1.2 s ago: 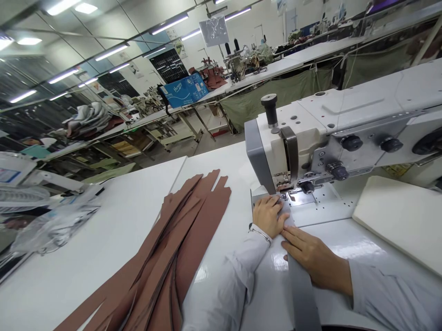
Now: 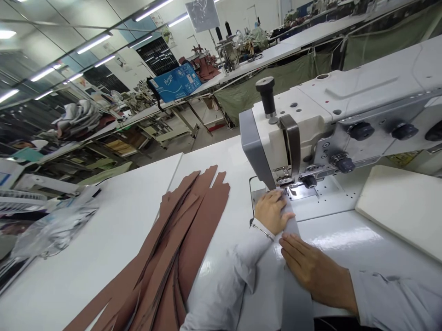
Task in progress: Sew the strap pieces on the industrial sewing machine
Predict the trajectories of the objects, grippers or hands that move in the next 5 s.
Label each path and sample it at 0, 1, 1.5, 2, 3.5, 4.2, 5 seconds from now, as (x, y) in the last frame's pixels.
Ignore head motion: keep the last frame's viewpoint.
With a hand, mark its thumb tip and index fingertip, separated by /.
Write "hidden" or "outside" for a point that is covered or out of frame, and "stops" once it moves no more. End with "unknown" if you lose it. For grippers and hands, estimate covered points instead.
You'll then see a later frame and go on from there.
grey-backed brown strap piece: (293, 253) (288, 212) (290, 215) hidden (303, 320) (301, 299) (297, 286)
thin white backing sheet: (404, 208) outside outside (271, 256) (262, 257) (266, 258) (258, 235)
left hand: (294, 213)/(289, 201) (418, 248)/(422, 221) (434, 249)/(418, 251) (277, 282)/(275, 272) (295, 241)/(295, 220) (296, 244)/(292, 221) (297, 237)/(290, 208)
right hand: (297, 267)/(280, 252) (301, 285)/(305, 291) (293, 290)/(296, 283) unknown

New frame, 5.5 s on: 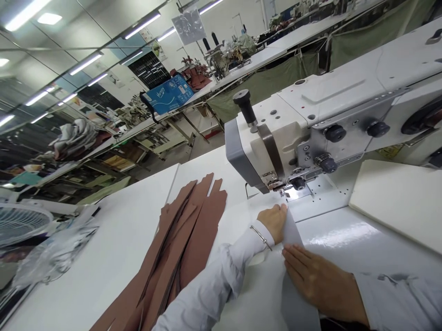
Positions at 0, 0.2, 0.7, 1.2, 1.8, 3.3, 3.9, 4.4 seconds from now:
grey-backed brown strap piece: (294, 257) (290, 240) (287, 228) (288, 221) (286, 216) (263, 177) (260, 180) (257, 178)
thin white backing sheet: (253, 230) (251, 219) (249, 212) (248, 209) (244, 202) (245, 180) stops
left hand: (278, 230)/(285, 208) (274, 223)/(283, 206) (276, 210)/(282, 208) (280, 210)/(284, 207) (283, 206)/(283, 209) (283, 199)/(281, 197) (290, 204)/(279, 196) (283, 203)/(277, 196)
right hand: (295, 274)/(283, 263) (292, 269)/(281, 258) (288, 261)/(277, 249) (285, 256)/(276, 243) (281, 254)/(273, 241) (283, 244)/(267, 231) (287, 246)/(277, 236) (285, 245)/(275, 236)

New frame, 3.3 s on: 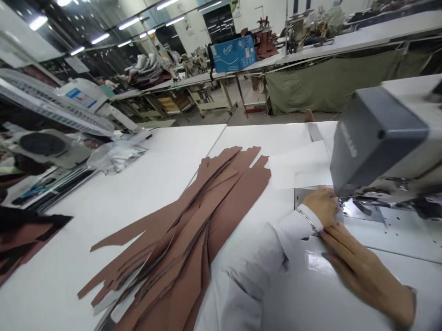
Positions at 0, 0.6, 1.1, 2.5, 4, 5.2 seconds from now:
grey-backed brown strap piece: hidden hidden hidden (175, 212) (354, 306) (345, 294)
left hand: (340, 209)/(335, 205) (353, 219)/(336, 203) (343, 213)/(334, 202) (189, 217)/(180, 210) (341, 226)/(345, 211) (336, 213)/(339, 203)
right hand: (333, 257)/(322, 234) (340, 262)/(330, 245) (339, 259)/(330, 244) (337, 274)/(330, 251) (351, 282)/(335, 258) (348, 284)/(330, 259)

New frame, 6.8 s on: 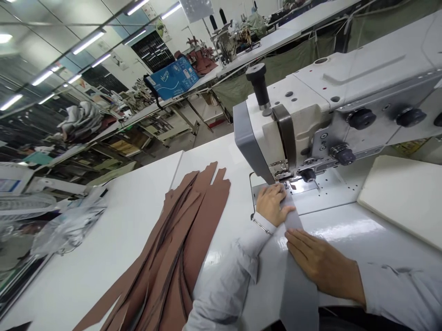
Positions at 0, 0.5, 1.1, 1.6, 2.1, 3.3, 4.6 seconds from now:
grey-backed brown strap piece: (298, 257) (295, 233) (292, 209) (289, 203) (305, 313) (304, 312) (303, 289)
thin white backing sheet: (404, 197) outside outside outside (271, 244) (261, 236) (258, 230)
left hand: (293, 208)/(287, 194) (421, 254)/(425, 221) (404, 208)/(424, 216) (420, 208)/(426, 211) (263, 275)/(267, 278) (289, 226)/(291, 206) (290, 228)/(290, 211)

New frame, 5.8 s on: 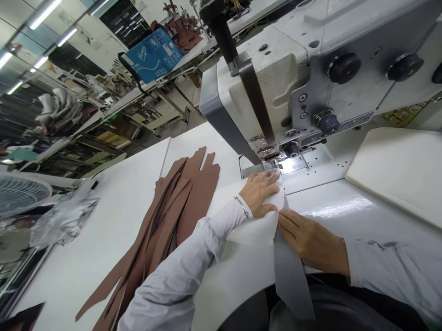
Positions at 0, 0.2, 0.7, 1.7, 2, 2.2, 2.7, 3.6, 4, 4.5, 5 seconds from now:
left hand: (276, 210)/(278, 193) (281, 205)/(279, 186) (282, 205)/(280, 184) (284, 198)/(279, 179) (283, 196)/(278, 179) (284, 196)/(278, 179) (282, 197)/(279, 182) (281, 189)/(279, 173) (281, 198)/(279, 182) stops
right hand: (289, 237)/(274, 224) (287, 237)/(276, 226) (286, 238)/(276, 225) (299, 151)/(305, 172) (299, 148)/(306, 169) (299, 149)/(308, 171) (290, 246)/(283, 231) (296, 278)/(285, 250) (299, 278)/(280, 254) (286, 258)/(272, 245) (283, 249)/(272, 237)

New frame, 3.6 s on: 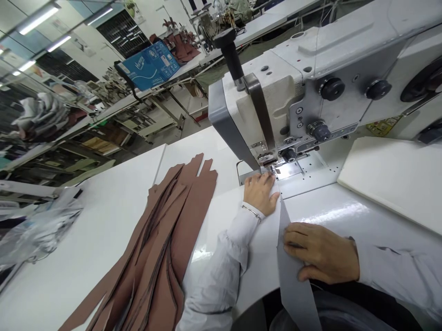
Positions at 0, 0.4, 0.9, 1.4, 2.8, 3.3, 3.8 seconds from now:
grey-backed brown strap piece: (291, 267) (291, 264) (289, 272) (287, 265) (277, 229) (277, 212) (276, 201)
thin white backing sheet: (245, 219) (246, 218) (244, 222) (245, 220) (241, 198) (239, 192) (238, 185)
left hand: (278, 194)/(276, 178) (278, 202)/(277, 186) (278, 204)/(278, 188) (277, 204)/(277, 189) (265, 196)/(272, 185) (268, 189)/(272, 190) (270, 188)/(273, 188)
right hand: (296, 280)/(285, 253) (299, 281)/(280, 258) (286, 261)/(272, 249) (283, 253)/(272, 241) (276, 237)/(266, 226) (274, 236)/(265, 227) (270, 231)/(265, 220)

